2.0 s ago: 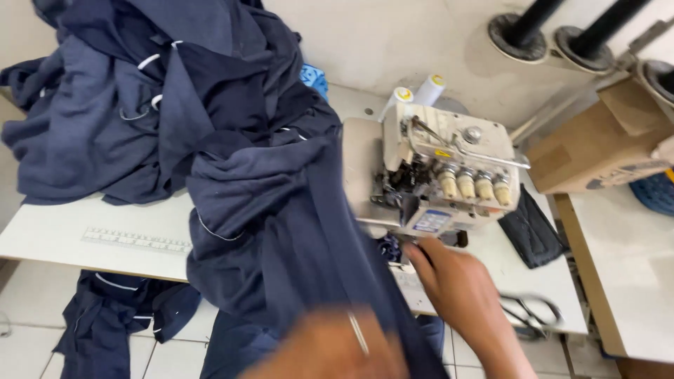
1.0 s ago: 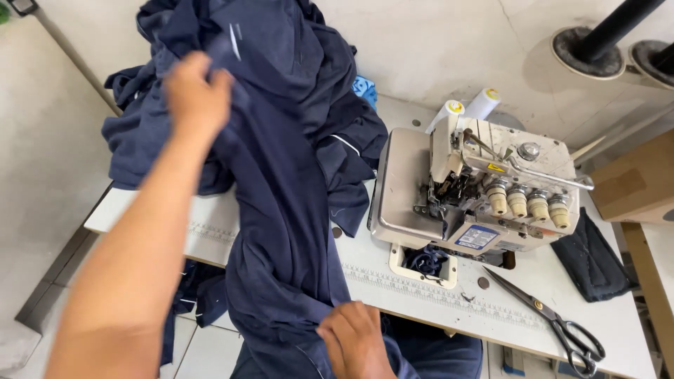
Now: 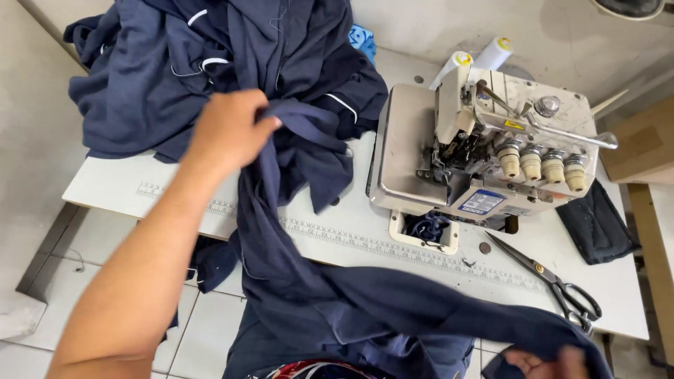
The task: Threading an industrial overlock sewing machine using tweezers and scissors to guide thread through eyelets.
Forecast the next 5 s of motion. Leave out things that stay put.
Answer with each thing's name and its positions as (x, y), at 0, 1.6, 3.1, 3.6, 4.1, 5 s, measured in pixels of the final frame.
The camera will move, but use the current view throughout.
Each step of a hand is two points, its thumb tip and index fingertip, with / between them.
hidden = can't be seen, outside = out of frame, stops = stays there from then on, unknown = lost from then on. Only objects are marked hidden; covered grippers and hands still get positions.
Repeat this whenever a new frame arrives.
navy blue garment: (290, 253) (375, 225) (339, 199) (354, 225) (353, 223) (363, 253)
left hand: (278, 122)/(267, 123) (423, 149)/(431, 140) (286, 276)/(303, 264) (375, 332)/(381, 311) (371, 317)/(392, 311) (436, 187)/(423, 148)
right hand: (516, 339)/(500, 339) (434, 214)/(431, 221) (319, 331)/(314, 323) (382, 293)/(384, 280) (406, 302)/(377, 299) (414, 261)/(407, 260)

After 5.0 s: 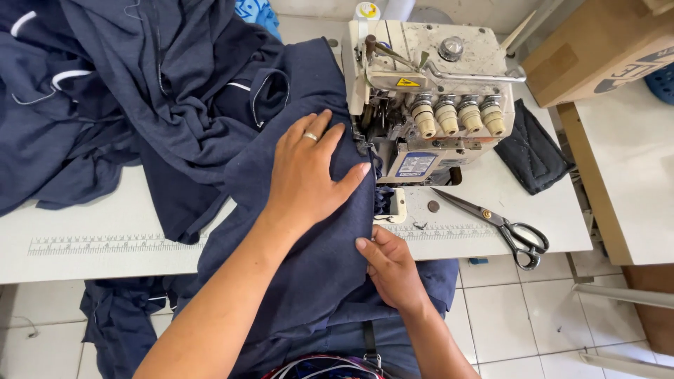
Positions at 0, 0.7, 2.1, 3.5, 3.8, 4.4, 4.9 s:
navy blue garment: (305, 253) (331, 223) (287, 214) (291, 250) (296, 241) (299, 245) (222, 220)
black-handled tailor's scissors: (495, 220) (495, 220) (495, 220) (429, 211) (398, 218) (350, 160) (428, 241)
left hand: (362, 166)/(339, 127) (320, 88)/(310, 68) (309, 73)/(311, 76) (270, 160)/(273, 174) (255, 165)/(259, 172) (272, 177)/(274, 178) (138, 152)/(105, 135)
right hand: (364, 243)/(357, 244) (354, 266)/(359, 280) (295, 209)/(288, 199) (411, 221)/(432, 219) (383, 226)/(406, 223) (342, 167)/(368, 173) (419, 244)/(430, 248)

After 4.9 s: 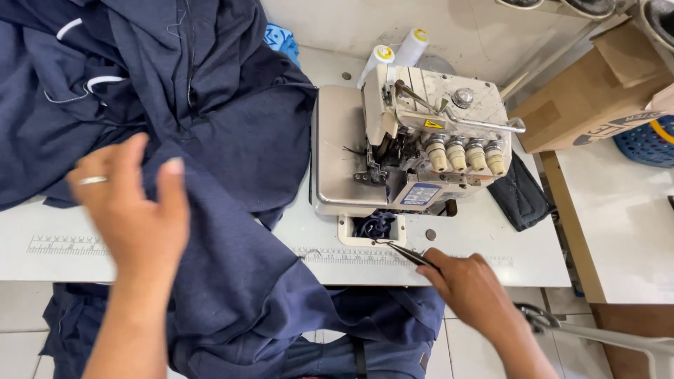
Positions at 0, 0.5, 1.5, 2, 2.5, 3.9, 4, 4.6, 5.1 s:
navy blue garment: (232, 232) (213, 211) stops
black-handled tailor's scissors: (432, 266) (476, 238) (491, 253) stops
metal presser foot arm: (373, 168) (373, 168) (373, 168) (373, 168) (373, 168) (360, 166) (349, 159) (316, 138) (312, 135)
left hand: (173, 160)/(147, 143) (391, 224)/(364, 149) (382, 221)/(357, 147) (379, 221)/(350, 147) (373, 221)/(343, 146) (377, 181)/(348, 136) (363, 179)/(343, 135) (313, 155)/(308, 135) (298, 203)/(290, 184)
right hand: (421, 268)/(431, 274) (445, 233)/(454, 223) (476, 133)/(467, 156) (480, 138)/(476, 155) (503, 116)/(494, 131) (382, 68)/(403, 71) (382, 66)/(402, 67) outside (438, 198)/(458, 211)

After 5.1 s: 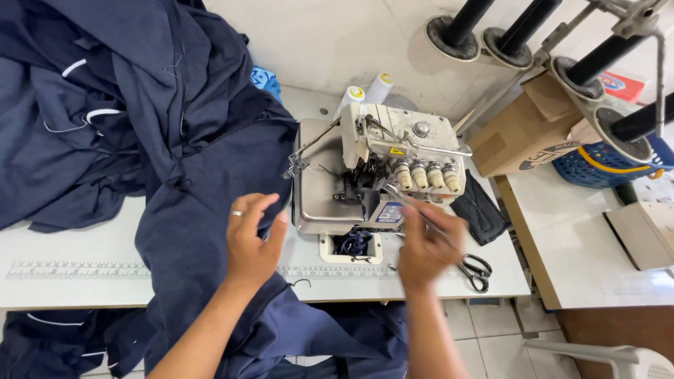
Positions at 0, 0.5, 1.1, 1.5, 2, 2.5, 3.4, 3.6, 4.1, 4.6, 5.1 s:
black-handled tailor's scissors: (467, 267) (467, 267) (467, 267) (467, 267) (467, 267) (467, 267) (467, 267) (467, 267) (456, 257) (438, 256) (433, 261)
metal tweezers: (419, 213) (387, 197) (395, 197) (392, 197) (428, 225) (463, 210) (459, 223) stops
left hand: (284, 214)/(277, 197) (296, 237)/(294, 225) (348, 219)/(341, 190) (355, 197)/(341, 173) (355, 194)/(354, 197) (371, 264)/(367, 270) (389, 264)/(388, 259) (365, 238)/(363, 241) (361, 227)/(350, 235) (370, 228)/(365, 235) (379, 224)/(381, 227)
right hand: (405, 204)/(421, 214) (372, 183)/(378, 191) (379, 181)/(386, 189) (378, 185)/(392, 192) (412, 220)/(428, 220) (462, 224)/(469, 223) (404, 276)/(397, 279) (434, 263)/(431, 254) (414, 260)/(417, 252) (390, 256)/(389, 255) (440, 232)/(443, 234)

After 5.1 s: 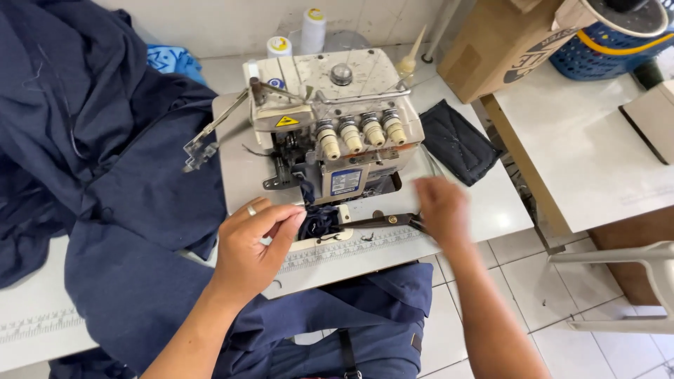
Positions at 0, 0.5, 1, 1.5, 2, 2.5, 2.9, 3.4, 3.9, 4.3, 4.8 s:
metal tweezers: (433, 166) (403, 224) (301, 262) (298, 227) (291, 225) (294, 230) (306, 233) (289, 177) (276, 177) (272, 179) (271, 181)
left hand: (300, 215)/(304, 217) (273, 216)/(285, 210) (251, 208)/(264, 207) (260, 204)/(264, 200) (257, 201)/(258, 198) (217, 207)/(251, 203) (240, 204)/(260, 209) (262, 167)/(274, 158) (266, 168)/(280, 160) stops
right hand: (414, 185)/(419, 186) (396, 230)/(403, 222) (270, 249)/(274, 241) (282, 218)/(298, 223) (274, 213)/(289, 220) (274, 212)/(289, 222) (281, 214)/(297, 225) (273, 170)/(275, 173) (269, 173)/(269, 176) (268, 174)/(264, 176) (265, 174)/(263, 177)

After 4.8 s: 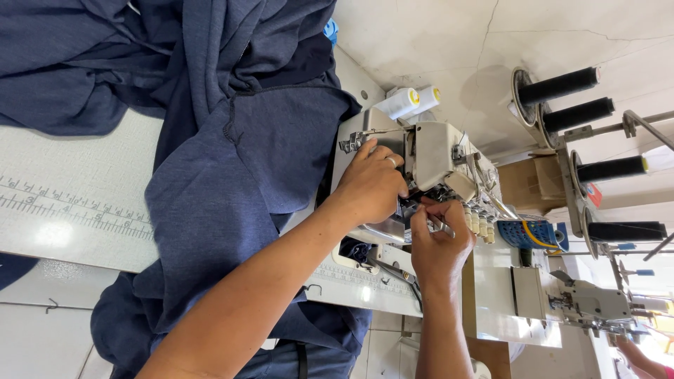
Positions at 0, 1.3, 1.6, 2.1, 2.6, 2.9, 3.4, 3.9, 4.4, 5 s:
metal tweezers: (437, 223) (442, 221) (443, 219) (441, 218) (441, 218) (441, 218) (441, 218) (473, 248) (475, 271) (468, 283)
left hand: (392, 193)/(403, 195) (390, 196)/(405, 194) (394, 197)/(403, 193) (395, 200)/(402, 194) (395, 198)/(403, 192) (396, 198)/(404, 192) (394, 196)/(402, 194) (392, 186)/(396, 189) (421, 227)/(405, 243) (421, 217)/(417, 232)
right hand: (425, 211)/(426, 213) (424, 211)/(426, 211) (426, 209)/(428, 210) (426, 210)/(427, 209) (425, 207)/(427, 207) (425, 208)/(427, 210) (424, 205)/(426, 205) (440, 223)/(457, 237) (442, 249)/(467, 264) (443, 256)/(462, 272)

